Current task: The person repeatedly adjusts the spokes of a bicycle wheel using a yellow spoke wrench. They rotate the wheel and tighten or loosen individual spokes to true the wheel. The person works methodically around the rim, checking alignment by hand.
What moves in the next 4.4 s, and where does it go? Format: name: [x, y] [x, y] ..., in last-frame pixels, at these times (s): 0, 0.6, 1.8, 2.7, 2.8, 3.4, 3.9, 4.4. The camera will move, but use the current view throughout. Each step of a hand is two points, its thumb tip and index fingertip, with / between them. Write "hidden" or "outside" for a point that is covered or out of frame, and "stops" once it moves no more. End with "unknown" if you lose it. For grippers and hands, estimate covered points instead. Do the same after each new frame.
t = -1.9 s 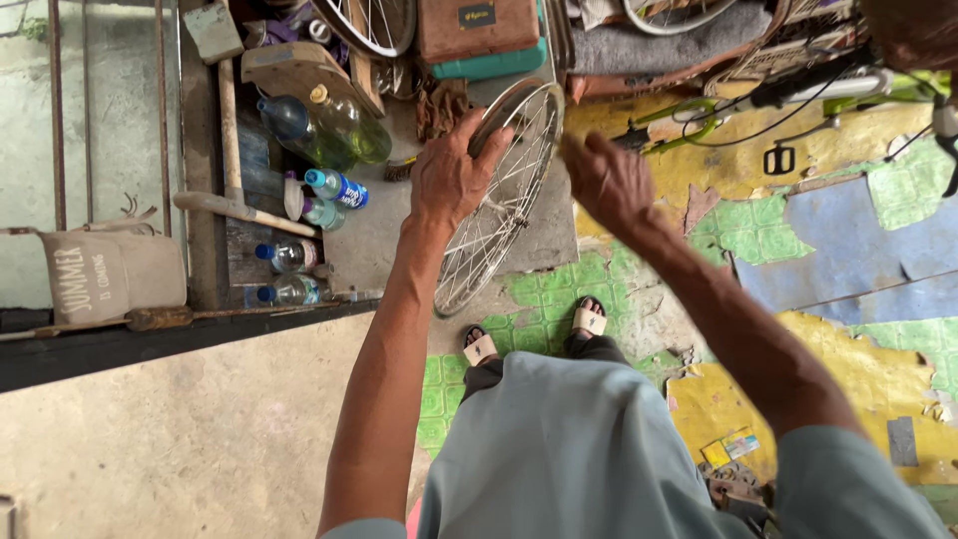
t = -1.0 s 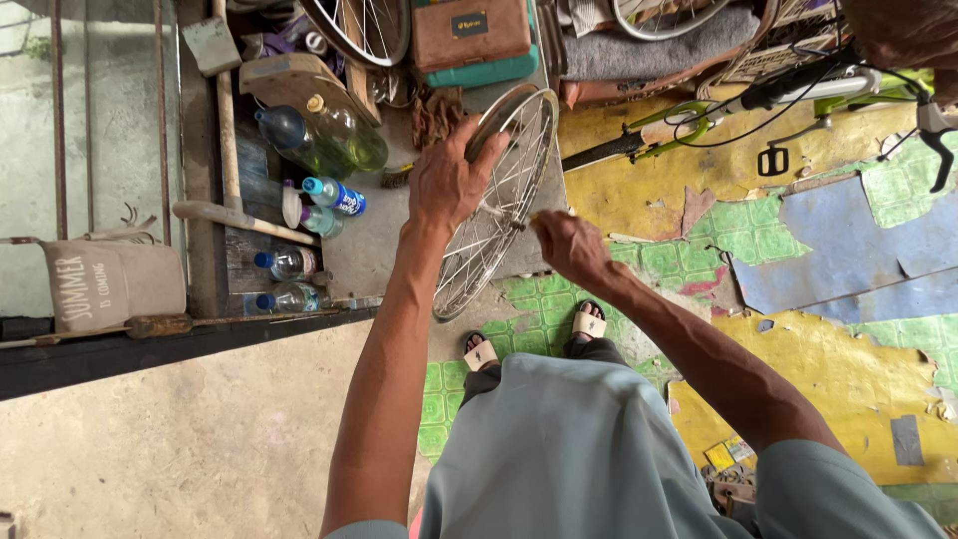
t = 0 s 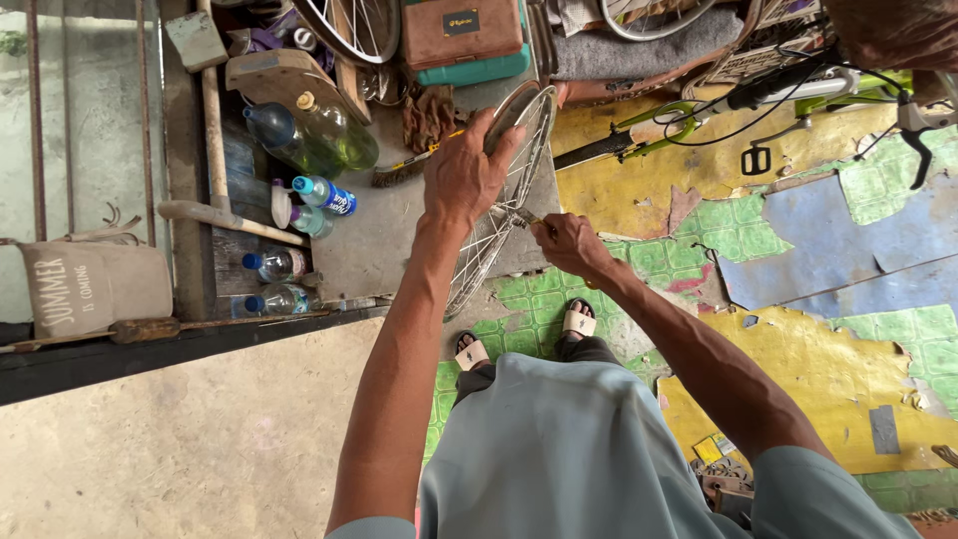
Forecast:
spoked metal bicycle wheel without tire: [500, 207] [503, 206] [499, 205] [499, 205] [499, 206] [486, 199] [486, 200] [455, 202]
yellow-handled hand tool: [537, 226] [530, 223] [522, 232] [534, 227] [536, 226] [520, 233] [516, 231] [502, 264]
left hand: [522, 131]/[496, 115] [523, 130]/[496, 113] [516, 121]/[488, 108] [521, 127]/[497, 115] [520, 125]/[493, 110] [494, 111]/[475, 115] [488, 111]/[465, 115] [426, 122]/[411, 119]
right hand: [535, 224]/[548, 241] [532, 225]/[543, 235] [525, 243]/[525, 245] [533, 230]/[539, 237] [537, 231]/[546, 241] [521, 242]/[519, 221] [518, 241]/[516, 222] [501, 257]/[492, 273]

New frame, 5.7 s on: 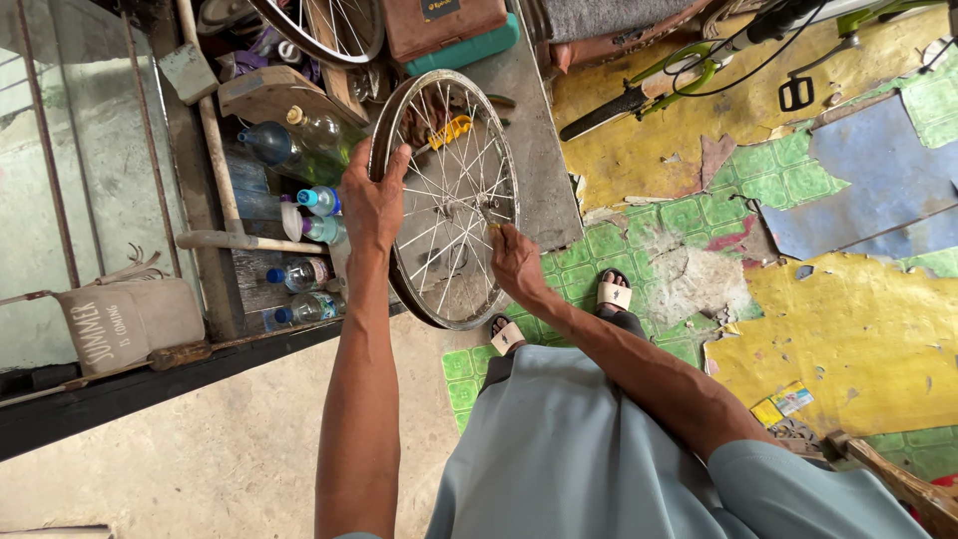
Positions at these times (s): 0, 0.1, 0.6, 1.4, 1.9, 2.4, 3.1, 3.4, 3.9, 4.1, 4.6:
right hand: [492, 228]/[495, 239] [494, 230]/[500, 239] [503, 241]/[502, 231] [497, 232]/[499, 213] [504, 231]/[502, 216] [503, 226]/[498, 247] [502, 232]/[494, 249] [496, 231]/[488, 247] [503, 227]/[495, 247] [508, 223]/[505, 244] [497, 225]/[495, 232]

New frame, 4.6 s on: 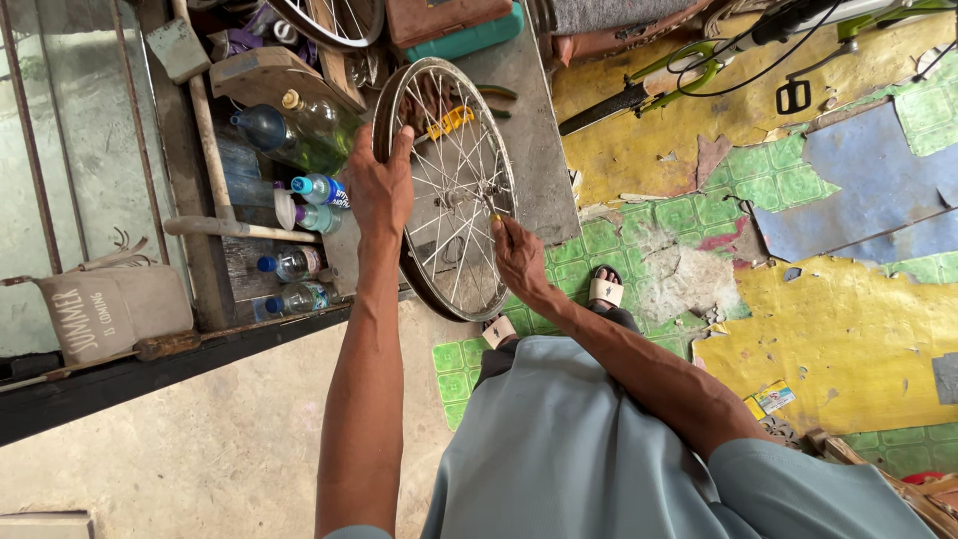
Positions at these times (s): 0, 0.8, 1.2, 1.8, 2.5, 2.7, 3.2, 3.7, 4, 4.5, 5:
spoked metal bicycle wheel without tire: [448, 193] [465, 187] [472, 188] [476, 186] [486, 189] [485, 188] [487, 188] [486, 184] [486, 184] [495, 185] [498, 194]
yellow-handled hand tool: [497, 220] [501, 210] [501, 212] [513, 202] [512, 129] [520, 175] [520, 211] [517, 201] [518, 216] [490, 241] [517, 234]
left hand: [406, 131]/[386, 130] [446, 117]/[419, 109] [459, 118]/[432, 111] [471, 119]/[457, 115] [479, 120]/[472, 108] [476, 121]/[473, 109] [482, 111]/[470, 99] [475, 106]/[465, 98] [480, 102]/[466, 91] [496, 103]/[483, 92] [509, 124]/[492, 114]
right hand: [495, 219]/[492, 226] [500, 203]/[499, 224] [504, 212]/[500, 220] [514, 204]/[514, 212] [523, 142]/[518, 136] [522, 172]/[530, 179] [522, 211]/[523, 227] [523, 206]/[527, 204] [523, 220]/[522, 218] [488, 244]/[488, 252] [510, 235]/[514, 245]

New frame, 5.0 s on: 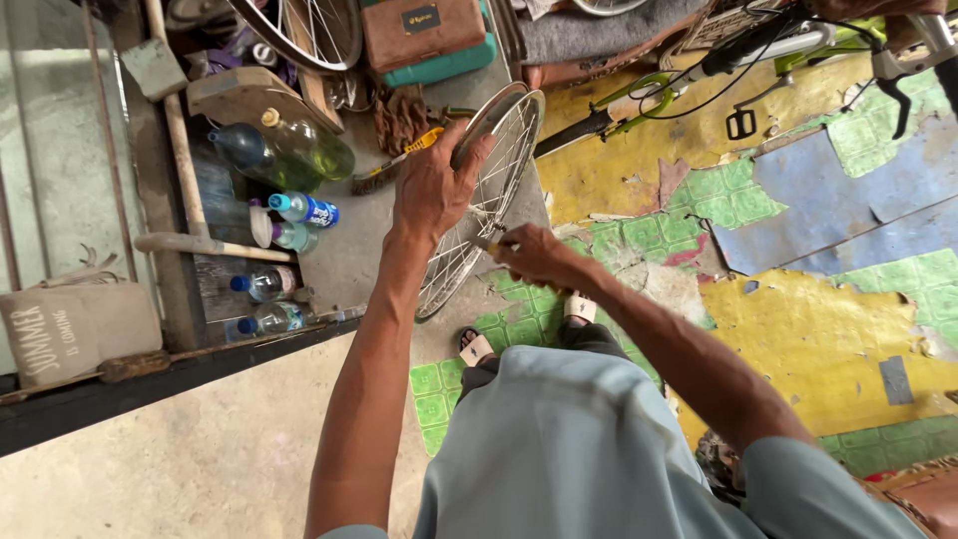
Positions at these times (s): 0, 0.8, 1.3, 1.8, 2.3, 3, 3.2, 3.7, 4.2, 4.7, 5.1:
spoked metal bicycle wheel without tire: [477, 208] [502, 223] [511, 225] [516, 219] [491, 213] [472, 199] [473, 193] [469, 194] [472, 193] [460, 188] [470, 186]
yellow-handled hand tool: [495, 249] [559, 327] [543, 303] [527, 279] [510, 255] [502, 231] [502, 232] [488, 241] [460, 255] [482, 235] [463, 225]
left hand: [488, 141]/[471, 132] [552, 204]/[529, 174] [569, 207]/[545, 174] [552, 180]/[525, 155] [527, 152]/[506, 140] [482, 96]/[460, 104] [480, 92]/[464, 105] [467, 88]/[455, 92] [473, 84]/[459, 92] [448, 78]/[429, 86] [465, 79]/[457, 98]
right hand: [489, 249]/[493, 260] [516, 306]/[516, 306] [538, 281]/[540, 277] [543, 264]/[537, 256] [529, 258]/[525, 251] [500, 238]/[499, 242] [498, 232]/[495, 238] [485, 245]/[484, 256] [469, 263]/[467, 261] [477, 242]/[474, 243] [473, 234]/[475, 220]

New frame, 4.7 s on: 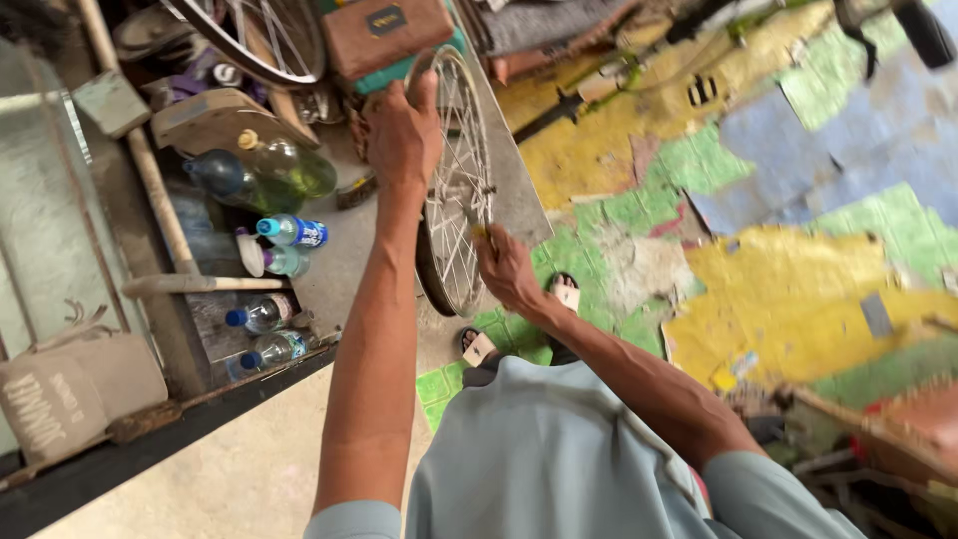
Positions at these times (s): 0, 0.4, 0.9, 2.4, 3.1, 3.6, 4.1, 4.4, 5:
spoked metal bicycle wheel without tire: [452, 187] [462, 184] [475, 183] [471, 189] [462, 183] stops
yellow-handled hand tool: [479, 232] [464, 224] [465, 217] [506, 235] [485, 225] [507, 205] [501, 216] [500, 217] [511, 208]
left hand: [427, 76]/[406, 87] [445, 75]/[435, 96] [495, 81]/[470, 93] [479, 76]/[456, 89] [460, 64]/[438, 83] [477, 72]/[451, 84] [463, 60]/[434, 74] [470, 66]/[446, 85] [474, 62]/[448, 83]
right hand: [475, 239]/[472, 241] [475, 231]/[474, 217] [496, 221]/[477, 210] [503, 248]/[518, 256] [480, 234]/[481, 237] [505, 217]/[506, 221] [497, 227]/[503, 234] [501, 220]/[506, 225] [507, 212]/[511, 226]

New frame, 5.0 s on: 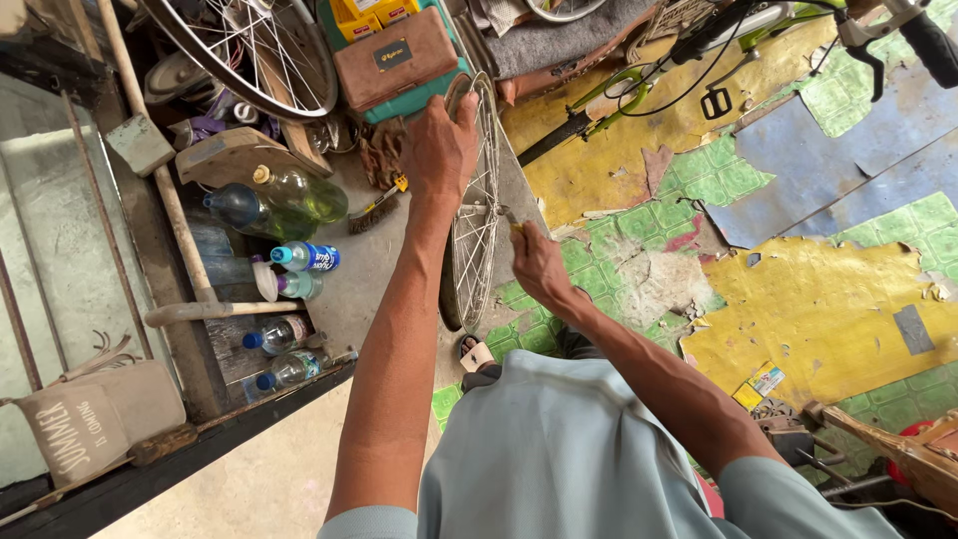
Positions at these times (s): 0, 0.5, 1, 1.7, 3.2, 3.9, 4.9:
right hand: [512, 234]/[517, 248] [511, 231]/[514, 243] [500, 237]/[505, 244] [507, 233]/[513, 240] [525, 234]/[531, 247] [495, 281]/[502, 282] [506, 276]/[503, 269]

